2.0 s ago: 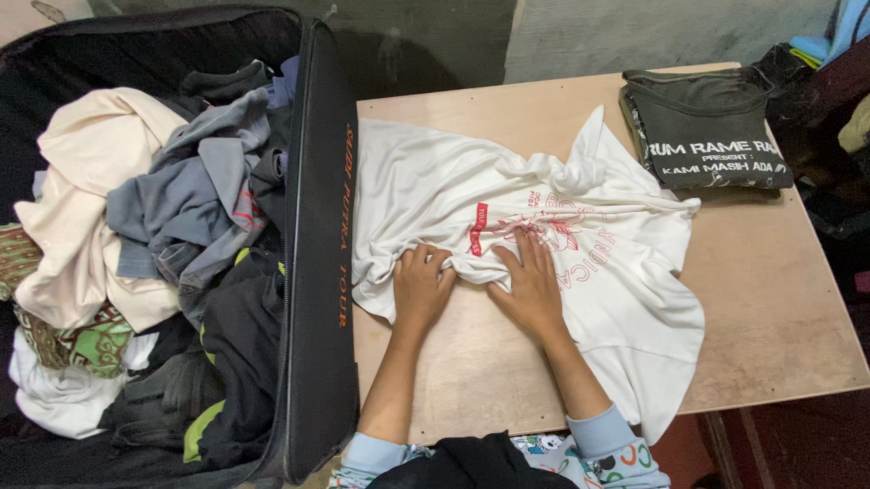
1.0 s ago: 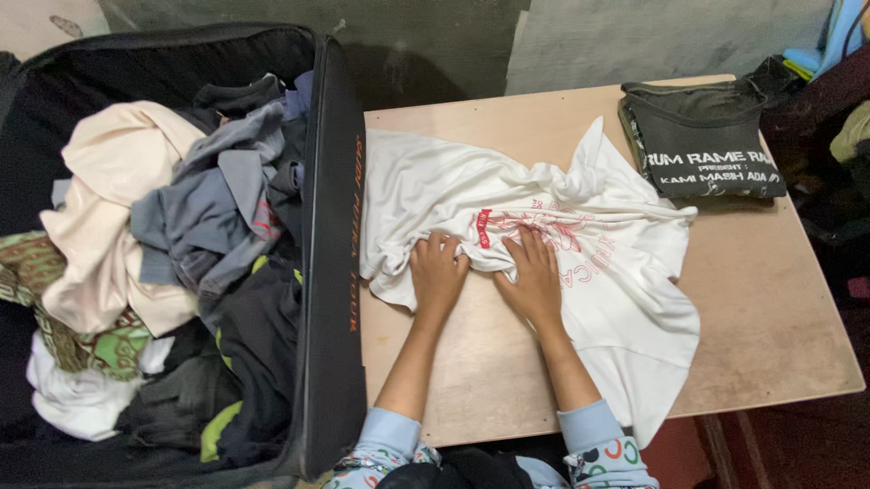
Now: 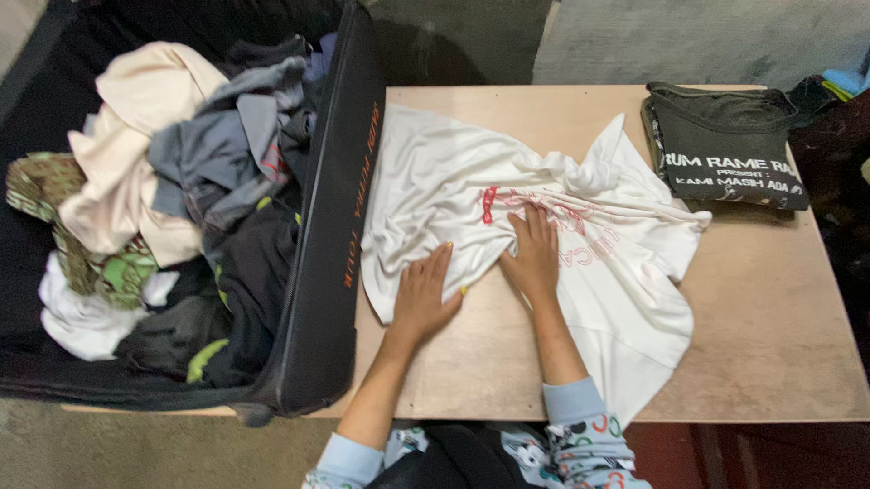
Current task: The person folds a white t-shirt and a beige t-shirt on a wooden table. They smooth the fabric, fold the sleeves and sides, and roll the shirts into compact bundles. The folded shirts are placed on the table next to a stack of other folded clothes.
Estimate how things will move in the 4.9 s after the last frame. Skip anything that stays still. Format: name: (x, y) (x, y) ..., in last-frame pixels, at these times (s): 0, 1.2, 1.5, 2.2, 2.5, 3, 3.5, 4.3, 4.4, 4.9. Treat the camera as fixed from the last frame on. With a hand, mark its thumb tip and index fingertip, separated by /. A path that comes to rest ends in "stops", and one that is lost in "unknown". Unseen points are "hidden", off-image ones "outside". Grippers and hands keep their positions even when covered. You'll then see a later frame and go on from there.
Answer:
white t-shirt with red print: (533, 211) (532, 219) (532, 221) (529, 245) (540, 290) (553, 260) (557, 259) (574, 249) (573, 257) (553, 273)
left hand: (459, 295)/(446, 244) (434, 276)/(433, 269) (434, 278)/(434, 269) (404, 327)/(404, 311) (386, 325)/(379, 299) (467, 296)/(472, 269) (467, 310)/(466, 295) (451, 271)/(453, 253) (455, 290)/(461, 260) (460, 296)/(445, 258)
right hand: (502, 249)/(512, 215) (506, 259)/(511, 225) (502, 299)/(523, 251) (644, 343)/(645, 327) (724, 398)/(712, 380) (691, 334)/(732, 316) (759, 286)/(758, 273) outside outside (626, 289)/(639, 275)

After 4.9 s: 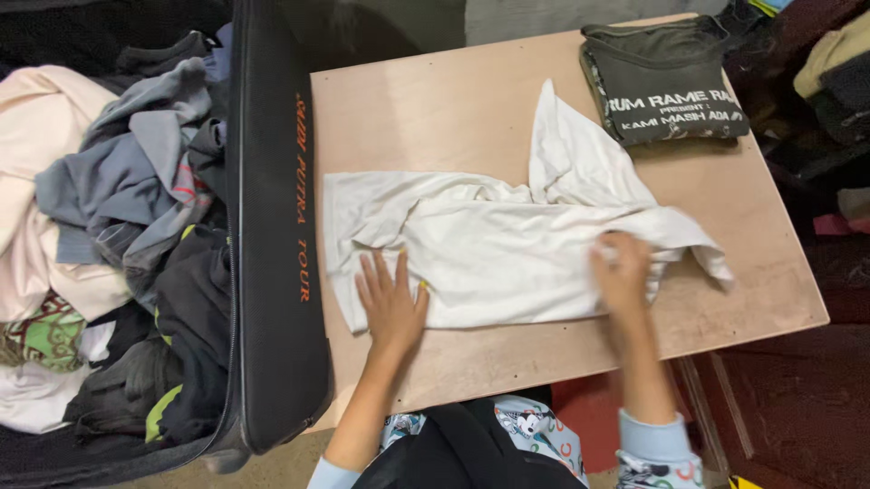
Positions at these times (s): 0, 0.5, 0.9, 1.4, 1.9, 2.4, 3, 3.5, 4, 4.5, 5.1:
white t-shirt with red print: (514, 244) (509, 208) (507, 200) (508, 196) (506, 196) (506, 195) (502, 188) (510, 192) (521, 210) (610, 220) (600, 72)
left hand: (424, 285)/(401, 248) (406, 197)/(410, 181) (385, 185)/(366, 169) (373, 201)/(368, 189) (349, 235)/(360, 227) (356, 235)/(363, 240) (361, 229)/(368, 232) (357, 231)/(365, 235) (378, 240)/(381, 229) (270, 159)/(246, 155) outside
right hand: (589, 248)/(599, 232) (525, 218)/(534, 204) (529, 202)/(538, 194) (530, 203)/(537, 193) (529, 202)/(537, 194) (529, 202)/(537, 193) (526, 203)/(534, 193) (535, 201)/(541, 193) (702, 209)/(713, 206) outside outside

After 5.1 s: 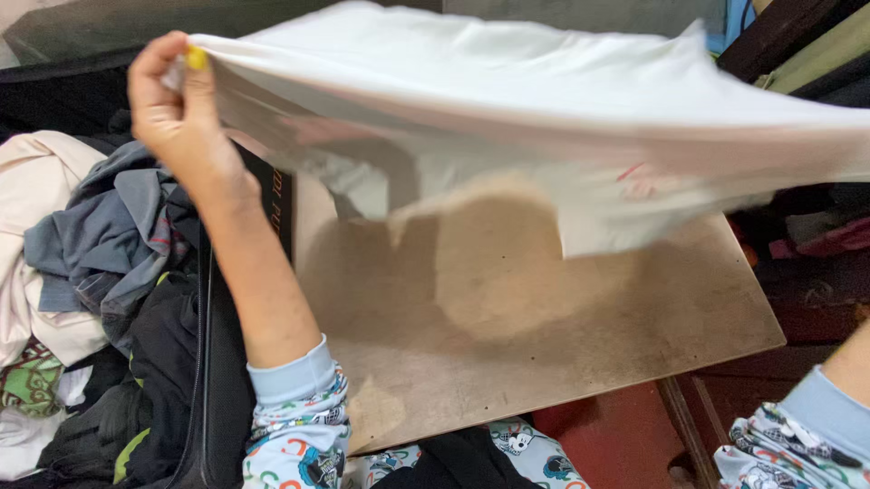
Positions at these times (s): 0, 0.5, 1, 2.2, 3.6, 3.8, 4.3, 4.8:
white t-shirt with red print: (537, 122) (530, 258) (524, 261) (519, 257) (521, 257) (521, 259) (513, 262) (512, 261)
left hand: (200, 58)/(185, 45) (333, 298)/(338, 283) (339, 327)/(335, 296) (433, 280)/(427, 250) (493, 296)/(503, 272) (492, 297)/(500, 273) (458, 302)/(463, 281) (374, 282)/(369, 258)
right hand: (818, 205)/(828, 196) (753, 336)/(757, 331) (568, 281)/(574, 263) (440, 292)/(446, 258) (506, 285)/(524, 252) (504, 286)/(522, 252) (499, 289)/(517, 255) (497, 290)/(515, 257)

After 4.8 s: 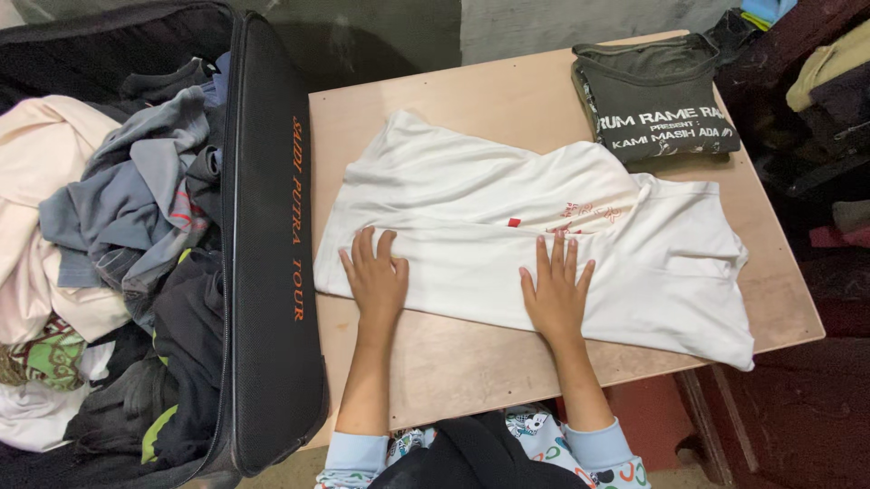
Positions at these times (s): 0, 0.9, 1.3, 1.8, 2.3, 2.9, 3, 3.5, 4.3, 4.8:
left hand: (394, 260)/(389, 235) (480, 296)/(497, 268) (486, 290)/(501, 264) (605, 235)/(617, 217) (630, 274)/(648, 260) (611, 295)/(629, 287) (609, 295)/(626, 286) (602, 297)/(623, 285) (610, 282)/(617, 264) (605, 297)/(617, 265)
right hand: (522, 272)/(543, 238) (642, 277)/(663, 259) (689, 280)/(704, 268) (693, 282)/(708, 269) (711, 282)/(720, 271) (700, 281)/(708, 285) (708, 286)/(715, 293) (757, 312)/(768, 319) (628, 278)/(666, 258) (628, 274)/(664, 247)

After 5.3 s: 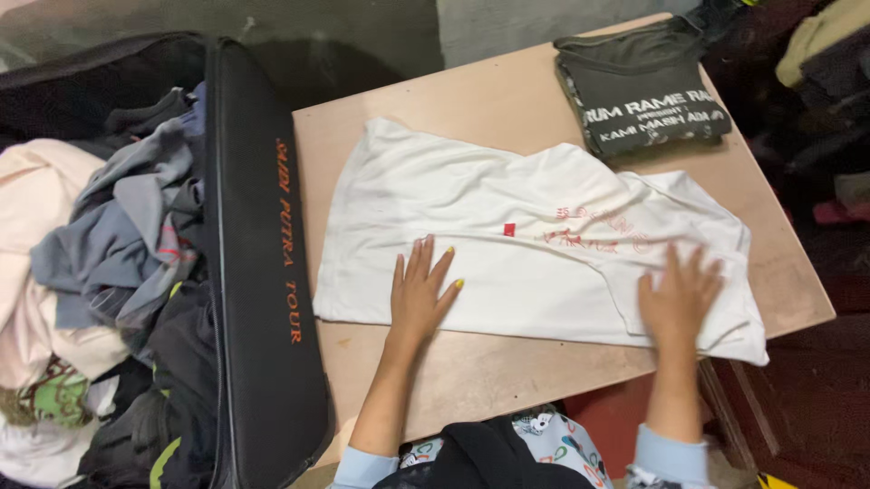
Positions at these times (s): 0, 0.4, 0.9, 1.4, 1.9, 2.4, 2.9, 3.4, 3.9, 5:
left hand: (464, 283)/(454, 247) (444, 280)/(436, 244) (391, 268)/(365, 240) (380, 265)/(364, 237) (380, 263)/(363, 236) (376, 262)/(360, 235) (380, 263)/(362, 234) (380, 262)/(362, 233) (373, 266)/(361, 243) (374, 268)/(362, 243)
right hand: (644, 270)/(673, 239) (448, 277)/(440, 238) (449, 277)/(442, 244) (391, 271)/(380, 244) (454, 300)/(451, 259) (390, 276)/(381, 244) (481, 294)/(476, 259) (488, 295)/(487, 261) stops

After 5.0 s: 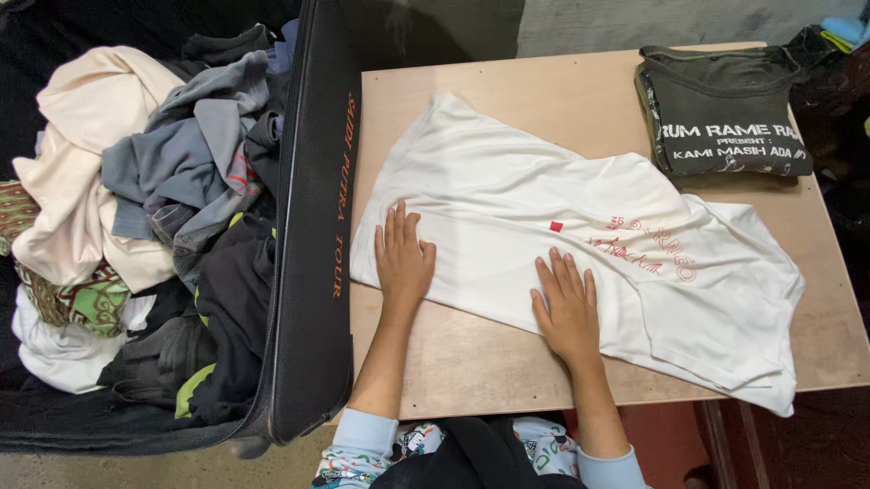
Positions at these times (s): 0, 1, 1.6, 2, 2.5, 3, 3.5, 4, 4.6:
white t-shirt with red print: (576, 246) (576, 246) (576, 246) (572, 247) (574, 247) (574, 242) (573, 245) (589, 270) (588, 284)
left hand: (422, 243)/(414, 216) (423, 245)/(416, 217) (423, 245)/(417, 219) (420, 245)/(414, 216) (471, 143)/(462, 118) (453, 113)/(453, 108) (441, 113)/(432, 103) (404, 224)/(398, 194) (403, 257)/(381, 229)
right hand: (534, 293)/(540, 260) (535, 293)/(541, 261) (554, 235)/(558, 223) (611, 187)/(666, 170) (617, 180)/(620, 189) (633, 192)/(644, 193) (633, 203)/(644, 179) (630, 297)/(622, 273) (623, 320)/(615, 302)

